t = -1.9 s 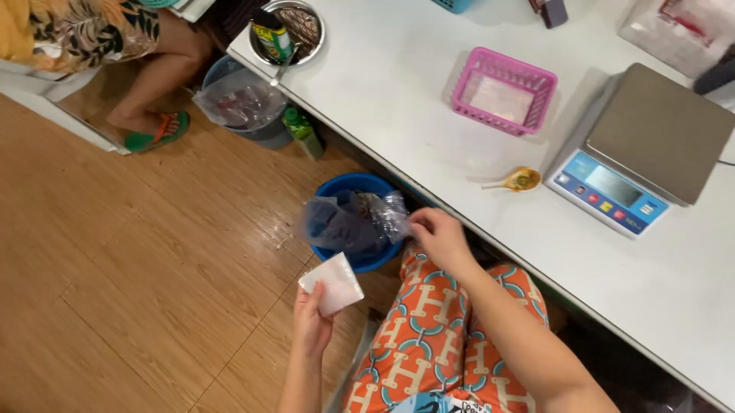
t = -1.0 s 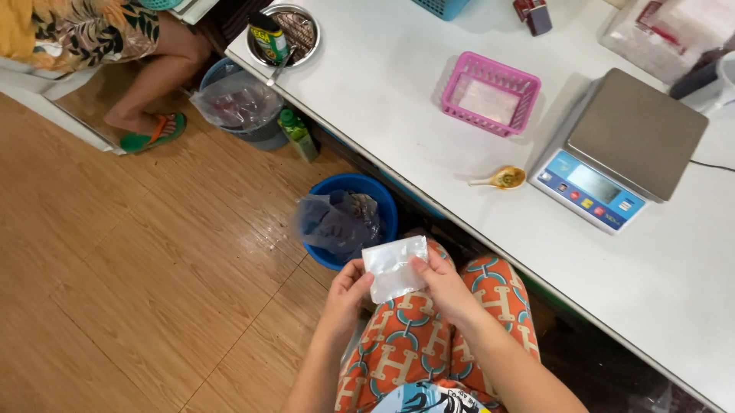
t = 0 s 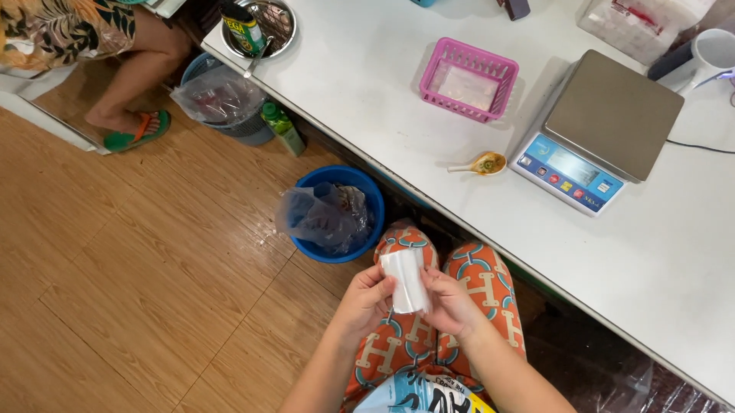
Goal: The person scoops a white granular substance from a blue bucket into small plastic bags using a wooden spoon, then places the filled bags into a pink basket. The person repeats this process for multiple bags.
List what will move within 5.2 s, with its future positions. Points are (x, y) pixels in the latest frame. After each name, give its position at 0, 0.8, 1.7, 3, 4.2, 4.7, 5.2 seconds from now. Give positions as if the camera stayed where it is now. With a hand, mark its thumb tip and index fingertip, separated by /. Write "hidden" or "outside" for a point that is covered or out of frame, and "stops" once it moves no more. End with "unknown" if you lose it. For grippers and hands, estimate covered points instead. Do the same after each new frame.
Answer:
small stack of white plastic bags: (405, 280) (413, 270) (441, 184) (470, 92) stops
large translucent plastic bag: (670, 11) (670, 11) (670, 11) outside (528, 222) (460, 354) (453, 362)
rubber-banded bundle of plastic bags: (680, 9) (680, 9) (680, 9) outside (479, 247) (417, 334) (432, 355)
left hand: (397, 274)/(400, 274) (392, 268)/(393, 260) (403, 280)/(402, 253) (233, 39)/(240, 40) (422, 241)/(455, 215) (393, 292)/(390, 286) (400, 303)/(412, 299)
right hand: (416, 269)/(407, 266) (434, 264)/(425, 249) (463, 185)/(457, 163) outside (651, 197)/(624, 194) (492, 386)/(470, 347) (440, 376)/(444, 324)

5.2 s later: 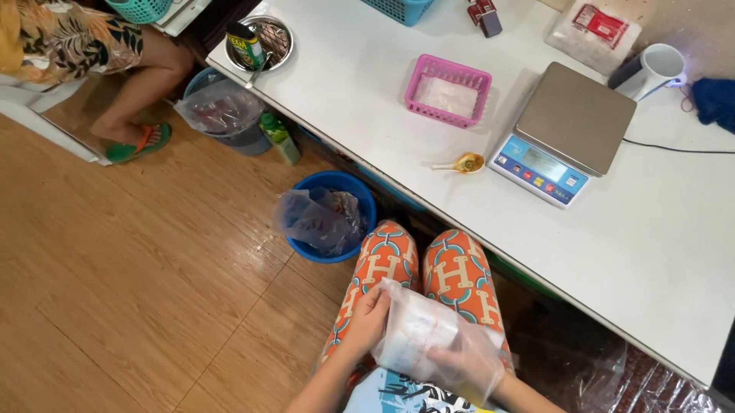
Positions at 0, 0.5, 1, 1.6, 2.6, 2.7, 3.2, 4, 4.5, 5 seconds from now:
large translucent plastic bag: (436, 341) (303, 263) (361, 273) (455, 329) (436, 201) (389, 208) (319, 222) (342, 220) stops
rubber-banded bundle of plastic bags: (418, 337) (551, 284) (561, 269) stops
stained cream soup spoon: (463, 164) (463, 164) (463, 164) (463, 164) (363, 195) (340, 209) (293, 228) (305, 219) stops
left hand: (387, 288)/(398, 286) (240, 284)/(247, 274) (283, 272)/(294, 264) (398, 271)/(399, 282) (353, 211)/(350, 218) (335, 221)/(333, 228) (293, 240)/(293, 248) (299, 237)/(296, 243) (295, 234)/(294, 240) (293, 232)/(290, 238)
right hand: (423, 352)/(428, 308) (561, 291)/(560, 284) (573, 275)/(582, 268) (429, 299)/(441, 266) (384, 218)/(401, 164) (352, 217)/(359, 167) (302, 222)/(302, 228) (309, 231)/(309, 219) (303, 224)/(305, 215) (306, 224)/(310, 220)

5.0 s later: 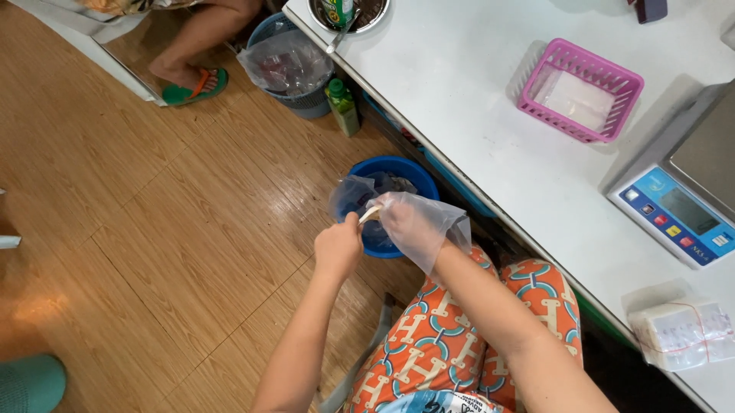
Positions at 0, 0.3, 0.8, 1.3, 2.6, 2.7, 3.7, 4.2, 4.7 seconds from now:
large translucent plastic bag: (421, 229) (415, 231) (432, 223) (424, 229) (429, 218) (430, 220) (441, 214) (417, 222) (413, 217)
stained cream soup spoon: (371, 213) (372, 216) (378, 210) (376, 211) (374, 211) (375, 212) (366, 211) (357, 221) (357, 216)
right hand: (374, 217)/(378, 212) (376, 216)/(381, 204) (405, 197)/(404, 184) (375, 232)/(373, 205) (377, 212)/(372, 201) (377, 213)/(372, 202) (399, 199)/(399, 189) (371, 217)/(374, 215) (370, 207)/(370, 203)

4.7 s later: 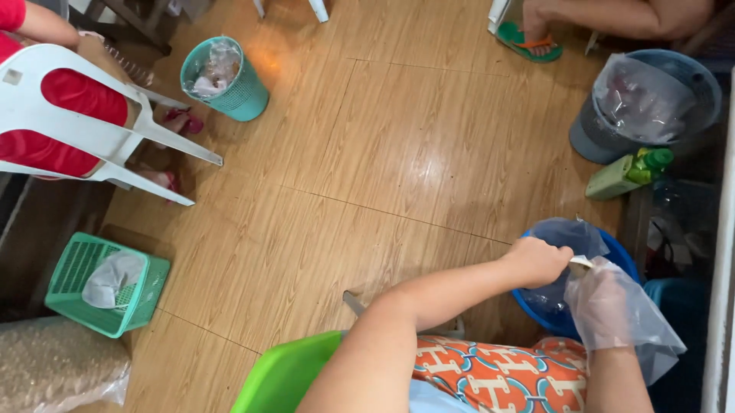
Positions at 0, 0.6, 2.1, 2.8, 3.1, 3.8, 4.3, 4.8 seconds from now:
large translucent plastic bag: (618, 318) (616, 324) (603, 327) (601, 323) (588, 308) (602, 312) (591, 322) (579, 321)
stained cream soup spoon: (580, 263) (590, 261) (563, 252) (566, 253) (549, 262) (566, 280) (561, 277) (551, 272)
left hand: (555, 259)/(556, 259) (561, 262)/(555, 260) (547, 254)/(532, 252) (548, 260)/(536, 259) (540, 263)/(532, 261) (552, 279)/(541, 274) (547, 274)/(536, 270) (539, 261)/(535, 259)
right hand: (591, 269)/(595, 266) (600, 280)/(593, 267) (590, 275)/(591, 276) (596, 271)/(598, 272) (565, 263)/(570, 250) (582, 272)/(574, 270) (575, 264)/(573, 271) (549, 272)/(558, 274)

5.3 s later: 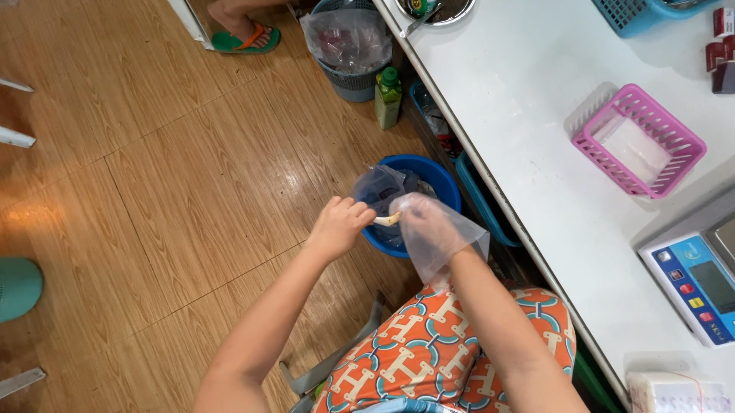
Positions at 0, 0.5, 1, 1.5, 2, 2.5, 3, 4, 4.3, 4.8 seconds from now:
stained cream soup spoon: (387, 220) (387, 219) (389, 212) (389, 210) (391, 206) (390, 198) (389, 200) (399, 194) (383, 193) (382, 218)
left hand: (370, 220)/(364, 220) (368, 216)/(367, 216) (369, 216)/(363, 215) (367, 216)/(368, 216) (368, 215)/(370, 214) (371, 209)/(375, 212) (371, 210)/(373, 215) (382, 212)/(386, 217) (369, 214)/(373, 217) (363, 230)/(360, 231)
right hand: (388, 212)/(396, 207) (388, 221)/(397, 210) (405, 205)/(398, 205) (417, 230)/(406, 203) (408, 216)/(399, 191) (403, 206)/(400, 185) (403, 205)/(401, 196) (418, 190)/(417, 193) (401, 198)/(406, 202) (398, 206)/(393, 207)

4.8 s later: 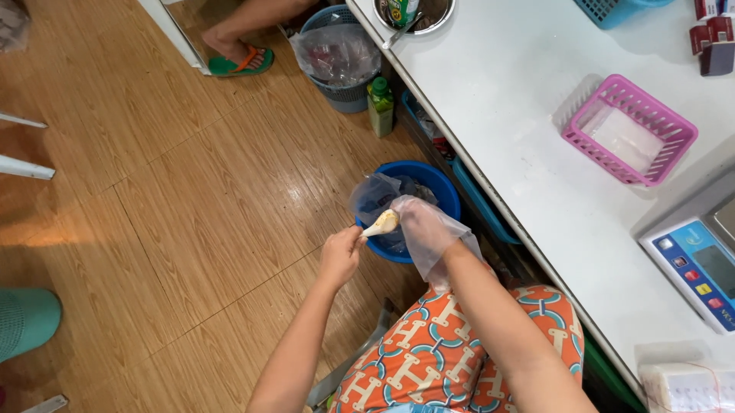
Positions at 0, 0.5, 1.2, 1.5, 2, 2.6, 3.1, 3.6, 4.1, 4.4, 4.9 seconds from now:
large translucent plastic bag: (435, 236) (464, 207) (430, 209) (427, 208) (420, 217) stops
stained cream soup spoon: (382, 224) (368, 225) (412, 204) (410, 209) (394, 211) (395, 203) (392, 196) (565, 186) (578, 181) stops
left hand: (365, 237)/(362, 238) (357, 250)/(364, 252) (409, 225)/(416, 228) (408, 231)/(413, 234) (397, 228)/(401, 233) (396, 216)/(399, 221) (385, 225)/(391, 221) (524, 210)/(547, 195) (589, 237)/(594, 211) (644, 352)/(643, 339) (654, 378)/(639, 361)
right hand: (399, 210)/(393, 212) (432, 191)/(439, 196) (415, 214)/(416, 214) (419, 225)/(421, 224) (422, 232)/(425, 230) (434, 226)/(426, 220) (449, 231)/(447, 222) (570, 369)/(568, 353) (712, 394)/(726, 393) (676, 372)/(685, 380) (692, 383)/(716, 395)

